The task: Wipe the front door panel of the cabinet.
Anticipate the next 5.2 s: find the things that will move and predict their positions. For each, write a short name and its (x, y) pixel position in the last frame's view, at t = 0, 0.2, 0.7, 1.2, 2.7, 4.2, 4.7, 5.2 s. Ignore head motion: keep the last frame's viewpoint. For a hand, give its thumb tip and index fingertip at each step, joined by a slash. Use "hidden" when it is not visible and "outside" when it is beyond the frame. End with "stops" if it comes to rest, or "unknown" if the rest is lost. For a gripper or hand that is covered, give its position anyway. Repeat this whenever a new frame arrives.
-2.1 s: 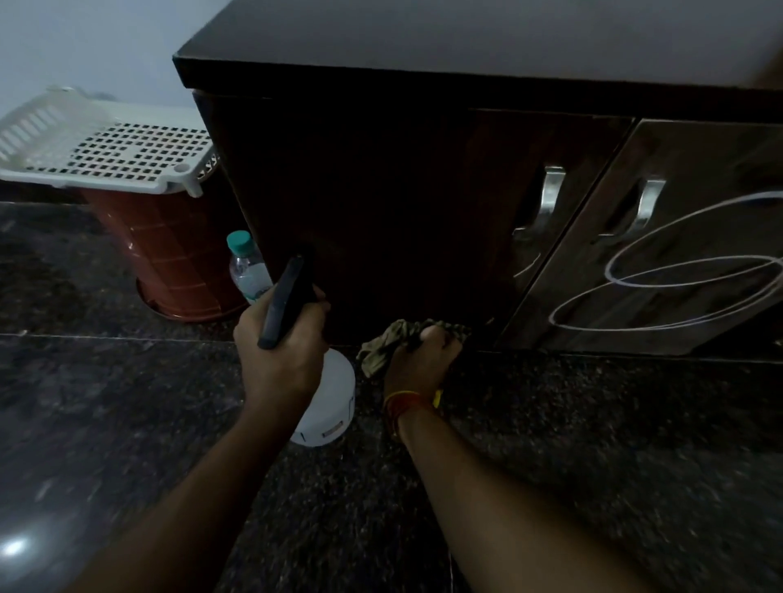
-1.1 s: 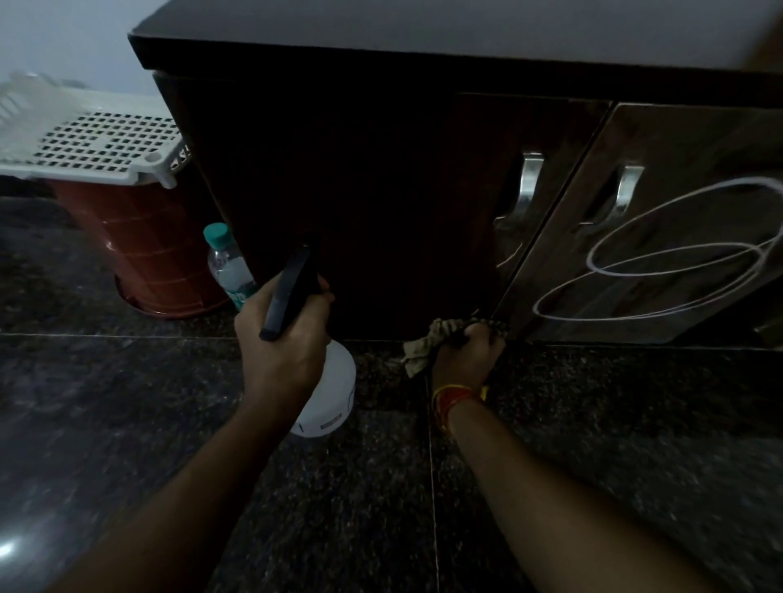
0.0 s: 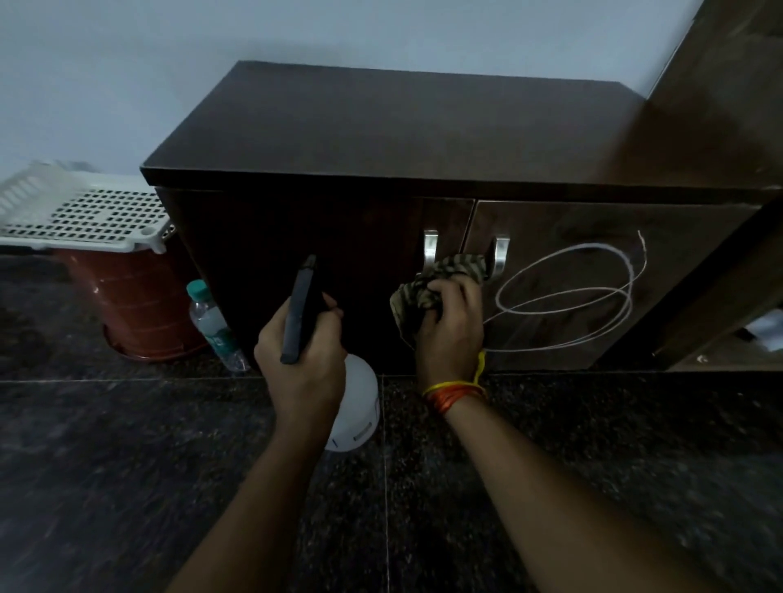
white spray bottle with black trigger head: (350, 391) (363, 400) (366, 398) (363, 401) (392, 400) (541, 448) (587, 456) (581, 469)
green checked cleaning cloth: (431, 286) (432, 280) (450, 235) (404, 219) (424, 272) (588, 299) (645, 316) (636, 329)
left hand: (327, 311)/(342, 311) (339, 320)/(352, 319) (341, 322)/(352, 322) (337, 330)/(350, 339) (362, 323)/(374, 326) (524, 348)/(530, 370) (559, 351)/(577, 385) (560, 370)/(568, 400)
right hand: (441, 313)/(430, 287) (450, 299)/(436, 275) (466, 257)/(453, 230) (414, 240)/(405, 225) (438, 300)/(438, 287) (608, 305)/(617, 277) (668, 321)/(674, 297) (659, 340)/(666, 314)

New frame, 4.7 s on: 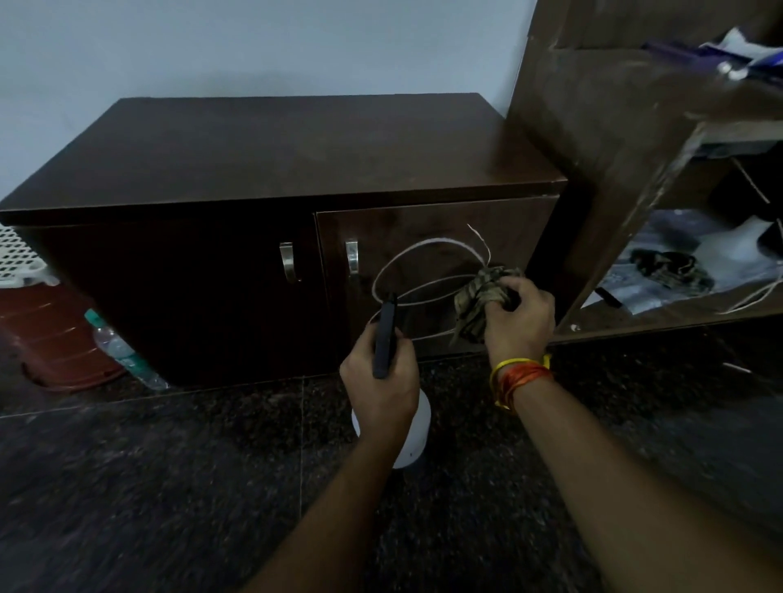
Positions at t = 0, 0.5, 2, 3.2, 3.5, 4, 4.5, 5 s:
white spray bottle with black trigger head: (414, 418) (421, 431) (349, 499) (324, 410) (331, 408) (328, 404) (329, 403) (318, 402)
green checked cleaning cloth: (482, 296) (484, 308) (430, 322) (361, 212) (394, 214) (359, 207) (367, 207) (367, 245)
left hand: (397, 334)/(401, 360) (408, 350)/(409, 374) (351, 412)/(350, 438) (301, 341)/(304, 356) (308, 338)/(312, 352) (305, 335)/(308, 349) (304, 333)/(308, 348) (292, 334)/(296, 349)
right hand: (497, 298)/(503, 278) (500, 315)/(505, 292) (450, 318)/(452, 304) (350, 248)/(342, 223) (384, 252)/(376, 225) (357, 246)/(344, 221) (369, 247)/(357, 213) (367, 271)/(367, 238)

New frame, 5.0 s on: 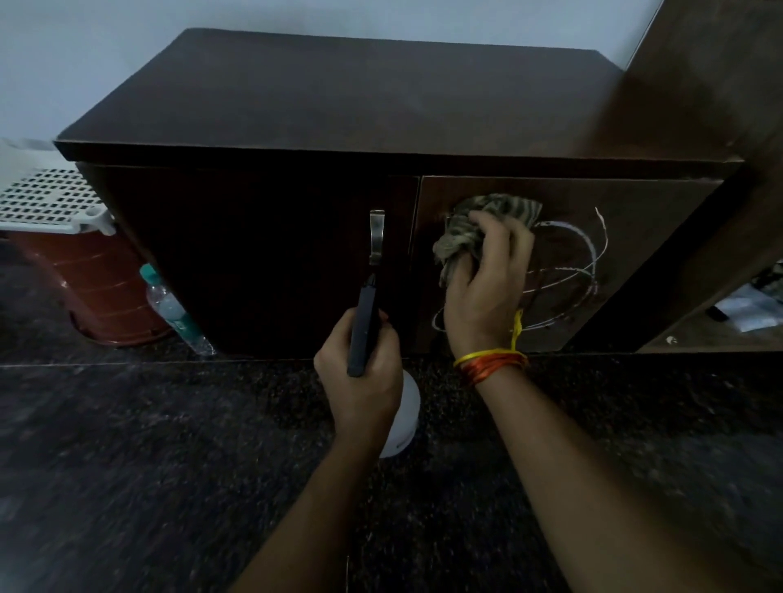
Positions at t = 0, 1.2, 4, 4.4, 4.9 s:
white spray bottle with black trigger head: (404, 403) (394, 404) (396, 381) (429, 384) (437, 380)
green checked cleaning cloth: (475, 223) (445, 278) (429, 352) (454, 312) (464, 303)
left hand: (379, 320)/(380, 338) (370, 322)/(374, 337) (382, 315)/(385, 320) (413, 317)/(420, 318) (421, 315)/(425, 318)
right hand: (469, 254)/(476, 214) (425, 284)/(472, 258) (446, 355)/(456, 345) (471, 309)/(486, 303) (480, 299)/(496, 293)

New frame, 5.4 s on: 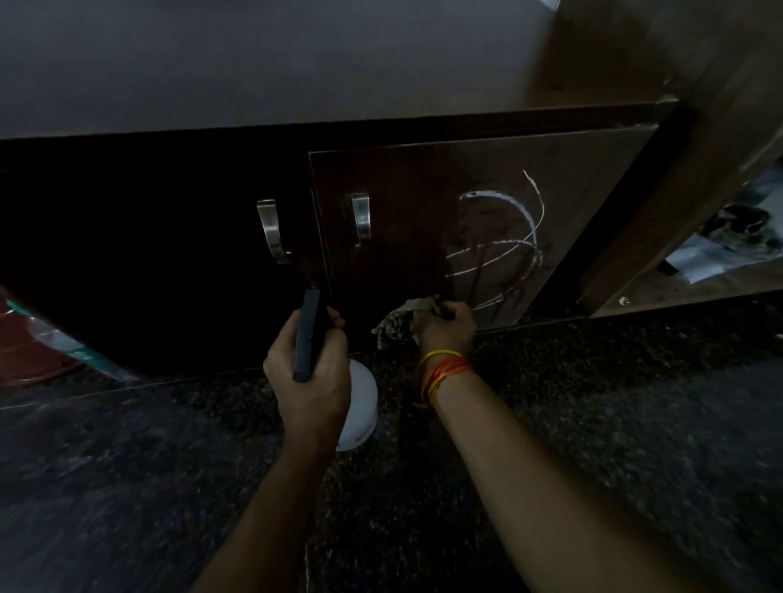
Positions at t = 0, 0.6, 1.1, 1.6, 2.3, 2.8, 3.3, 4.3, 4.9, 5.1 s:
white spray bottle with black trigger head: (357, 395) (371, 388) (383, 371) (391, 367) (447, 360) (455, 355) (440, 359) (427, 354) (414, 366) (412, 371)
green checked cleaning cloth: (407, 315) (429, 290) (437, 241) (436, 157) (471, 201) (475, 174) (488, 179) (479, 247) (456, 297) (446, 322)
left hand: (335, 325)/(344, 325) (352, 317)/(356, 317) (358, 298)/(367, 301) (364, 287)/(374, 292) (417, 276)/(431, 271) (428, 274)/(440, 270) (411, 278)/(422, 280) (402, 279)/(416, 278) (391, 298)/(398, 299) (391, 306)/(397, 303)
right hand: (413, 309)/(426, 306) (428, 312)/(432, 283) (430, 275)/(431, 236) (427, 201)/(425, 158) (465, 249)/(457, 213) (473, 232)/(464, 187) (484, 233)/(479, 196) (472, 282)/(477, 256) (443, 327)/(454, 306) (439, 342)/(448, 323)

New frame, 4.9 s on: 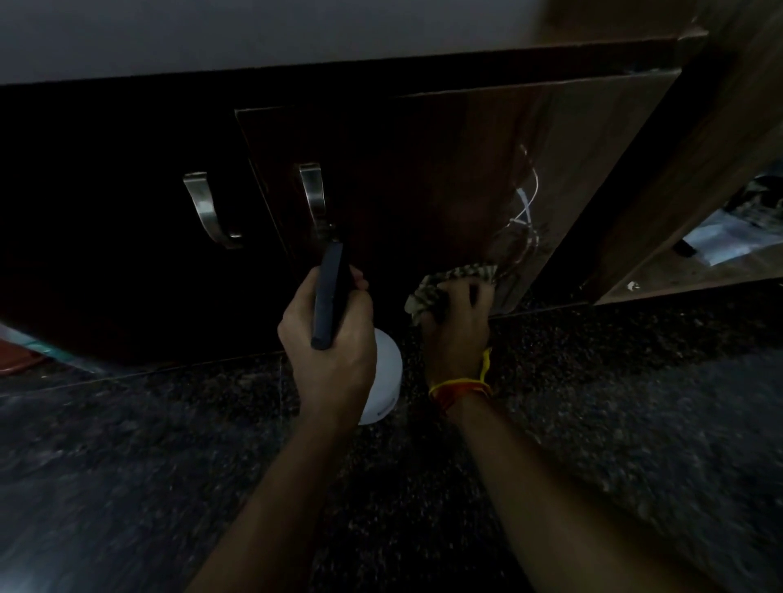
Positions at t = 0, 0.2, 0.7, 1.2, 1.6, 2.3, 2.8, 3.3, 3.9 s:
white spray bottle with black trigger head: (380, 366) (378, 371) (376, 369) (378, 367) (388, 366) (407, 360) (401, 358) (432, 368) (426, 359)
green checked cleaning cloth: (442, 284) (433, 310) (422, 323) (446, 322) (475, 314) (464, 315) (492, 307) (486, 300) (482, 290)
left hand: (354, 288)/(363, 289) (354, 297)/(362, 294) (356, 291)/(361, 289) (358, 288)/(364, 286) (366, 288)/(373, 286) (385, 285)/(393, 282) (379, 281)/(388, 278) (412, 290)/(421, 285) (405, 279)/(414, 274)
right hand: (428, 316)/(439, 293) (425, 332)/(435, 312) (431, 333)/(441, 319) (454, 320)/(462, 315) (487, 314)/(498, 307) (471, 319)/(481, 310) (503, 305)/(513, 300) (498, 301)/(515, 290) (496, 289)/(513, 281)

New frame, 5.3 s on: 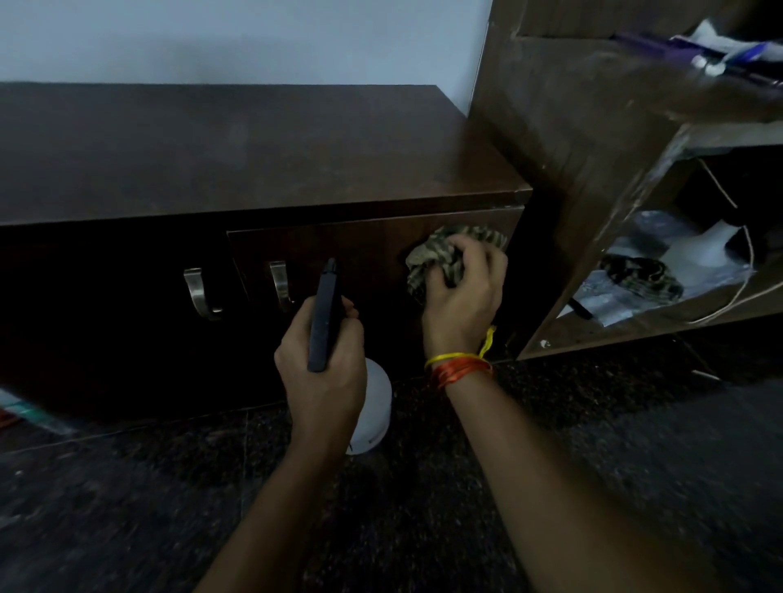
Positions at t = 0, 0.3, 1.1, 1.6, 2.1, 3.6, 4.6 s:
white spray bottle with black trigger head: (371, 396) (372, 399) (383, 400) (386, 406) (379, 408) (285, 451) (300, 426)
green checked cleaning cloth: (443, 251) (441, 248) (494, 226) (490, 259) (468, 315) (385, 205) (498, 202)
left hand: (352, 314)/(360, 311) (354, 317)/(361, 317) (364, 323)/(372, 317) (375, 333)/(379, 328) (368, 341)/(373, 337) (263, 367)/(273, 361) (276, 344)/(288, 338)
right hand: (435, 271)/(446, 239) (434, 267)/(440, 236) (485, 243)/(498, 210) (487, 272)/(495, 250) (467, 328)/(474, 309) (371, 233)/(381, 197) (491, 226)/(502, 193)

